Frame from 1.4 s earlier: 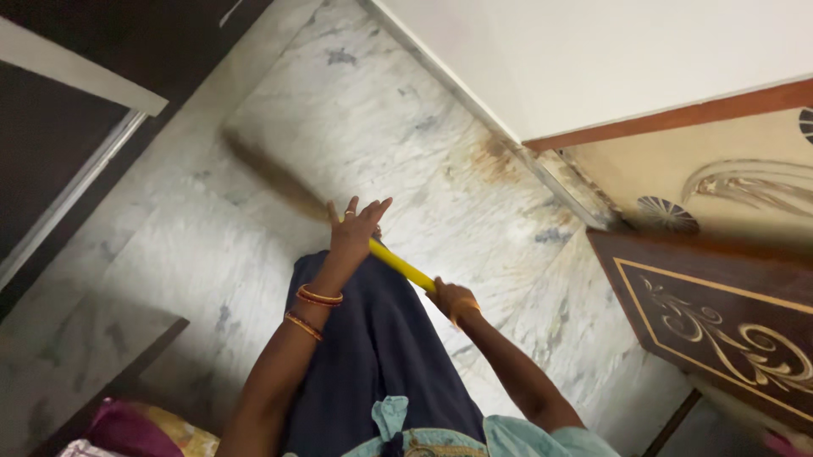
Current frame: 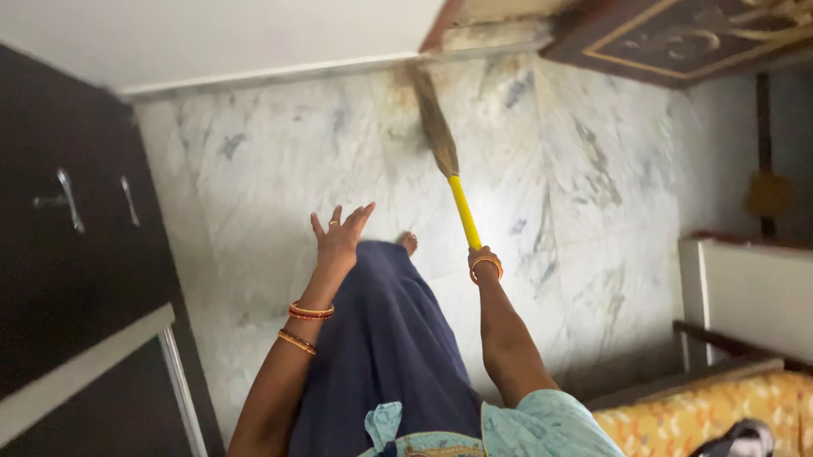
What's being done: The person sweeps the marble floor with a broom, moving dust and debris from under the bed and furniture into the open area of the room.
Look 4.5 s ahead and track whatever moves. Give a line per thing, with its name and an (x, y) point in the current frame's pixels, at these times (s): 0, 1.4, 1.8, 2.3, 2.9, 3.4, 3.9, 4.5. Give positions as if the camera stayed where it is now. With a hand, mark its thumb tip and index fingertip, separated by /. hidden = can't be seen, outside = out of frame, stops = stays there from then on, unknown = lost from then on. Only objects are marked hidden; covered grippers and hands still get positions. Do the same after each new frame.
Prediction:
grass broom with yellow handle: (453, 180) (568, 224) (549, 263) (587, 192) (544, 158) (647, 148) (607, 210) (670, 172)
left hand: (345, 238)/(370, 204) (529, 273)/(570, 241) (542, 241)/(581, 238) (572, 200)/(611, 199) (570, 174)/(604, 171) (602, 170)/(636, 168) (656, 195)/(670, 173) (657, 179)/(693, 186)
right hand: (470, 246)/(480, 255) (545, 301)/(549, 312) (564, 345)/(573, 352) (567, 281)/(572, 293) (573, 230)/(579, 232) (616, 217)/(616, 229) (629, 290)/(632, 298) (645, 255)/(647, 266)

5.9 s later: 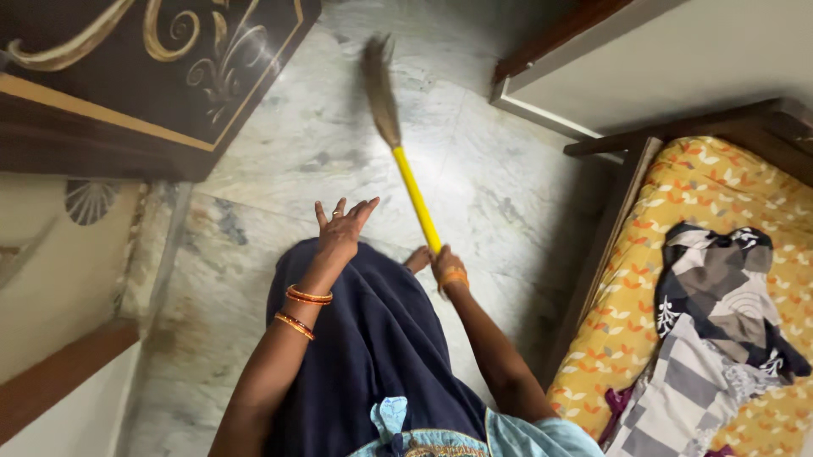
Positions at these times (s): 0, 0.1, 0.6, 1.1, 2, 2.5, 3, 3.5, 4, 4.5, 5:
grass broom with yellow handle: (398, 150) (388, 173) (457, 208) (454, 188) (475, 98) (391, 138) (441, 23) (431, 26) (495, 12) (499, 88) (509, 2)
left hand: (345, 228)/(374, 197) (359, 229)/(389, 197) (420, 241)/(444, 209) (443, 236)/(472, 204) (466, 186)/(499, 152) (439, 134)/(470, 95) (427, 102)/(452, 65) (483, 67)/(500, 5) (470, 48)/(493, 8) (434, 33)/(471, 7) (446, 11)/outside
right hand: (428, 249)/(442, 252) (439, 272)/(453, 272) (523, 260)/(535, 257) (530, 265)/(541, 260) (524, 184)/(536, 184) (471, 155)/(475, 146) (491, 90)/(502, 94) (481, 94)/(491, 99) (520, 112)/(531, 122) (566, 145)/(575, 147) (526, 111)/(537, 125)

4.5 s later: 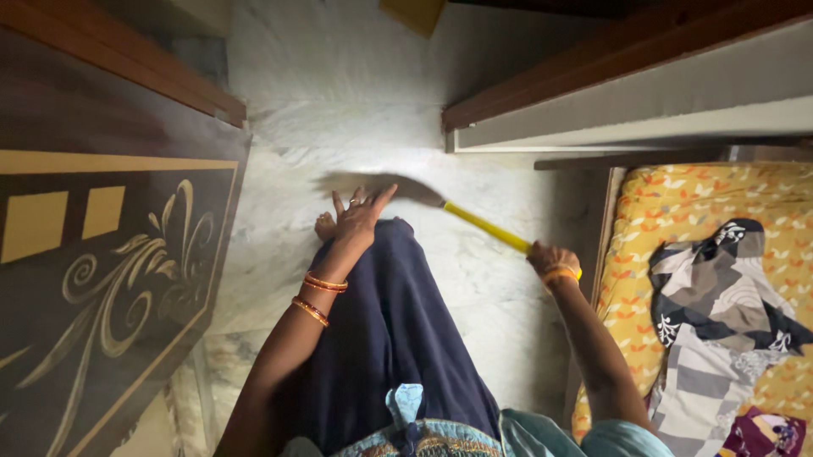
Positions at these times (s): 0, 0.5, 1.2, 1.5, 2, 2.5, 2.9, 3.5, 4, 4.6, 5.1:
grass broom with yellow handle: (447, 206) (431, 128) (393, 168) (395, 122) (320, 159) (369, 112) (414, 164) (409, 173) (451, 124) (399, 156) (404, 177)
left hand: (365, 220)/(392, 185) (369, 213)/(396, 187) (365, 205)/(399, 183) (398, 209)/(417, 181) (460, 266)/(491, 245) (466, 264)/(499, 243) (406, 219)/(432, 195) (335, 175)/(370, 143) (339, 183)/(373, 152) (349, 186)/(380, 167) (339, 193)/(368, 173)
right hand: (526, 255)/(536, 250) (478, 236)/(493, 239) (407, 240)/(397, 254) (388, 218)/(380, 230) (399, 219)/(412, 213) (420, 213)/(435, 210) (476, 228)/(490, 225) (494, 241)/(507, 234) (490, 227)/(506, 231) (396, 213)/(385, 222) (384, 247)/(370, 258)

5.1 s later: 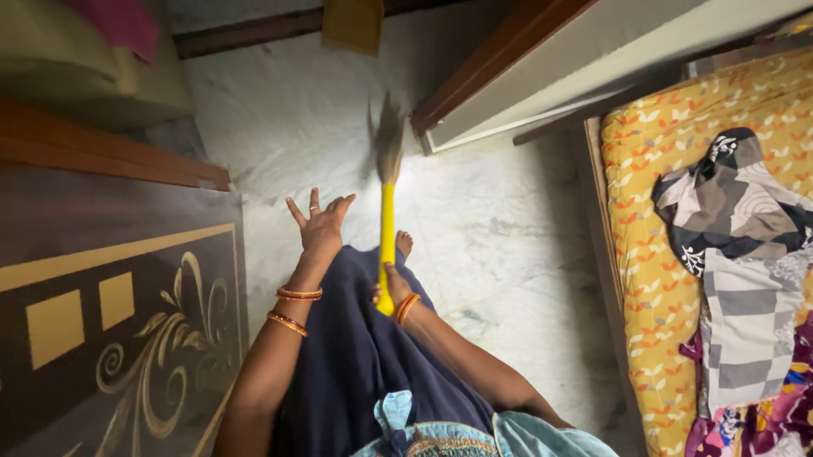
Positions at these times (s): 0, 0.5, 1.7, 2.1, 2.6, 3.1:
grass broom with yellow handle: (387, 189) (337, 150) (386, 121) (399, 116) outside outside
left hand: (329, 222)/(351, 195) (336, 225)/(356, 201) (390, 207)/(413, 180) (435, 188)/(453, 161) (416, 129)/(412, 62) outside
right hand: (389, 261)/(379, 275) (369, 253)/(370, 270) (449, 213)/(458, 220) (449, 222)/(451, 225) (416, 117)/(413, 120) outside

